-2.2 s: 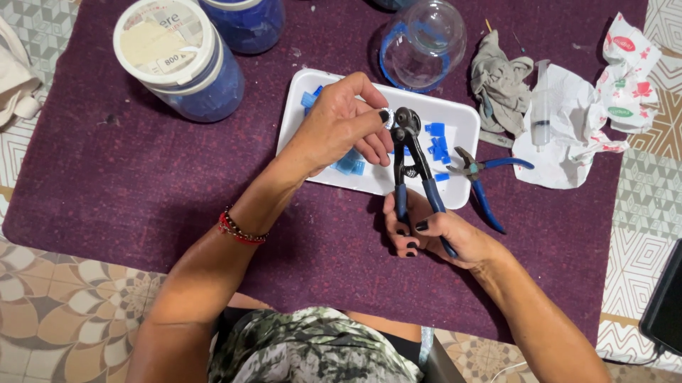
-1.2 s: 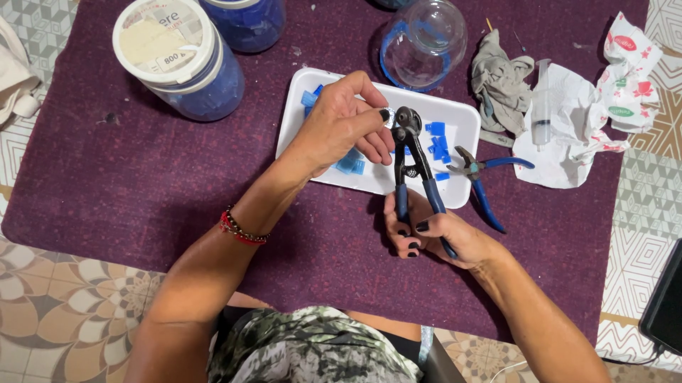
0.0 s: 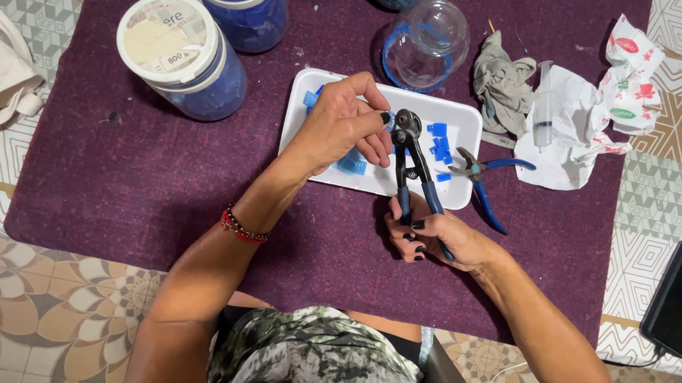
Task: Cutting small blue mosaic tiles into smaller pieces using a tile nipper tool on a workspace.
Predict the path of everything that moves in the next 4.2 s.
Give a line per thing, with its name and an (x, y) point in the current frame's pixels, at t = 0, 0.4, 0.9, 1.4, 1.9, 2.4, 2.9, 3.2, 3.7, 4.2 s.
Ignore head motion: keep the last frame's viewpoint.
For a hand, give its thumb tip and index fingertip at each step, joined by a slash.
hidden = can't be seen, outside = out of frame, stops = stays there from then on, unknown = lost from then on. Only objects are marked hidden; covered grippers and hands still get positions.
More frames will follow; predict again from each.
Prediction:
black wheeled tile nipper with dark blue handles: (413, 172) (411, 171) (414, 173) (412, 172) (412, 171) (414, 176) (412, 176) (412, 175) (429, 161) (420, 168)
left hand: (384, 125)/(391, 112) (382, 122)/(390, 109) (383, 127)/(390, 115) (382, 126)/(389, 114) (381, 126)/(388, 112) (381, 130)/(390, 116) (379, 131)/(388, 119) (379, 132)/(385, 121) (389, 106)/(388, 100) (390, 114)/(393, 102)
right hand: (414, 229)/(389, 216) (411, 225)/(392, 214) (414, 230)/(388, 218) (412, 226)/(389, 215) (410, 227)/(389, 215) (422, 243)/(386, 222) (421, 239)/(392, 227) (418, 233)/(400, 221) (430, 224)/(417, 208) (427, 231)/(389, 208)

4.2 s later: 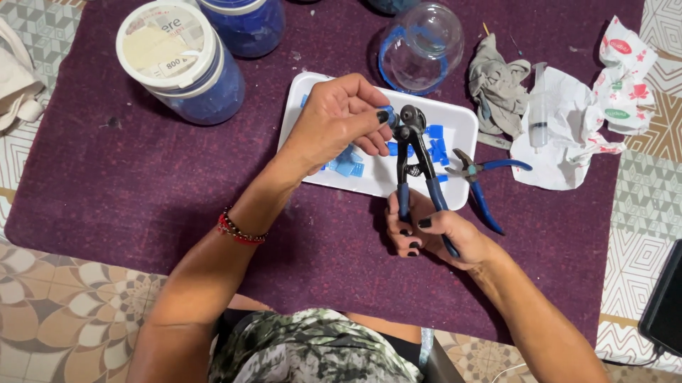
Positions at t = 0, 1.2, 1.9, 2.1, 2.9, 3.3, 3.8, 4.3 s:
left hand: (385, 117)/(389, 104) (385, 119)/(382, 113) (384, 120)/(384, 114) (384, 121)/(384, 114) (382, 125)/(384, 115) (380, 124)/(381, 116) (381, 128)/(382, 118) (378, 130)/(380, 119)
right hand: (424, 231)/(386, 209) (413, 231)/(386, 219) (412, 233)/(382, 216) (410, 232)/(382, 216) (419, 234)/(386, 217) (409, 225)/(388, 215) (418, 235)/(379, 214) (421, 236)/(385, 218)

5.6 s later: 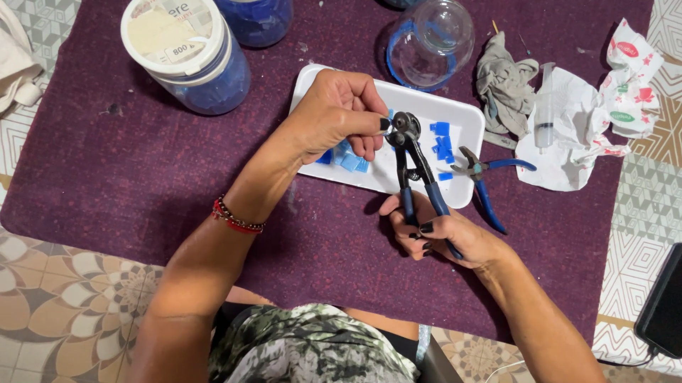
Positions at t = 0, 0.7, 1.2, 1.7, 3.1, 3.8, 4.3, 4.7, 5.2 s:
black wheeled tile nipper with dark blue handles: (416, 173) (437, 156) (427, 160) (417, 170) (415, 174) (415, 175) (414, 175) (422, 166) (425, 161)
small blue glass mosaic tile: (388, 127) (389, 111) (389, 110) (392, 118) (393, 122) (390, 124) (387, 127) (387, 115) (387, 96)
left hand: (384, 126)/(383, 120) (379, 117)/(394, 104) (379, 113)/(392, 103) (381, 122)/(389, 114) (384, 127)/(390, 117) (380, 127)/(389, 121) (380, 126)/(386, 121) (378, 121)/(386, 109) (381, 102)/(399, 86)
right hand: (424, 237)/(385, 213) (443, 208)/(413, 196) (433, 214)/(404, 203) (428, 232)/(388, 213) (424, 243)/(400, 219) (428, 244)/(390, 218) (422, 240)/(406, 223) (427, 230)/(410, 213) (432, 218)/(409, 206)

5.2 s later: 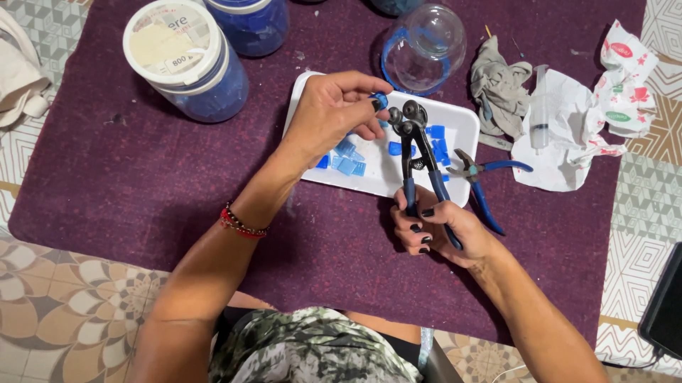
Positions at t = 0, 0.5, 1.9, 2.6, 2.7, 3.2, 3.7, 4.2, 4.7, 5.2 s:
black wheeled tile nipper with dark blue handles: (420, 164) (419, 164) (414, 173) stops
small blue glass mosaic tile: (380, 101) (384, 101) (390, 124) stops
left hand: (375, 107)/(393, 91) (378, 112)/(386, 65) (381, 133)/(389, 113) stops
right hand: (427, 219)/(405, 209) (425, 218)/(406, 208) (419, 237)/(383, 215) (423, 243)/(382, 217) (424, 244)/(384, 218) (423, 247)/(385, 222) (424, 249)/(387, 224) (423, 250)/(388, 223) (422, 250)/(386, 223) (418, 245)/(385, 221)

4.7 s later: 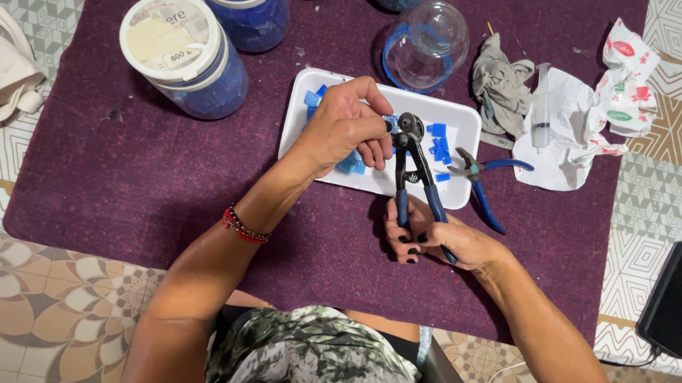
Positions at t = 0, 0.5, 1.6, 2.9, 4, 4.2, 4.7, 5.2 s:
black wheeled tile nipper with dark blue handles: (415, 176) (414, 175) (415, 175) (412, 176) (425, 165) (425, 164) (418, 170) (417, 171)
small blue glass mosaic tile: (391, 124) (389, 124) (388, 126) (385, 127) (385, 97) (394, 113) (391, 119) (393, 121)
left hand: (383, 132)/(391, 115) (383, 130)/(391, 114) (380, 132)/(391, 117) (377, 131)/(390, 116) (381, 100)/(383, 96) (388, 115)/(401, 104) (380, 123)/(386, 107) (383, 127)/(387, 113)
right hand: (423, 249)/(387, 222) (419, 244)/(385, 220) (431, 248)/(392, 225) (424, 246)/(391, 223) (437, 233)/(401, 211) (437, 232)/(399, 209) (431, 241)/(395, 217) (432, 243)/(397, 220)

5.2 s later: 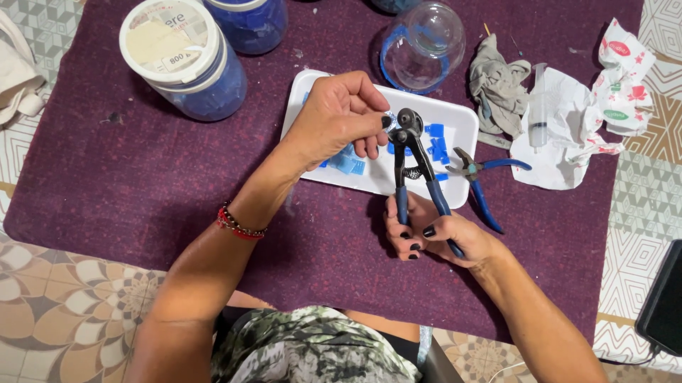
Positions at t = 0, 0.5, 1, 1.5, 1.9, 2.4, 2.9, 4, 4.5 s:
small blue glass mosaic tile: (390, 121) (388, 124) (388, 125) (388, 125) (387, 126) (386, 126) (386, 126) (388, 110) (391, 101)
left hand: (381, 127)/(384, 114) (380, 129)/(386, 114) (380, 129)/(386, 114) (379, 129)/(386, 115) (379, 128)/(386, 114) (378, 127)/(385, 114) (378, 127)/(384, 114) (380, 122)/(400, 102) (387, 113)/(381, 65)
right hand: (430, 242)/(395, 220) (426, 245)/(386, 220) (425, 248)/(387, 225) (423, 245)/(387, 222) (422, 246)/(384, 222) (421, 244)/(389, 220) (422, 243)/(386, 220) (430, 220)/(402, 207) (427, 221)/(398, 207)

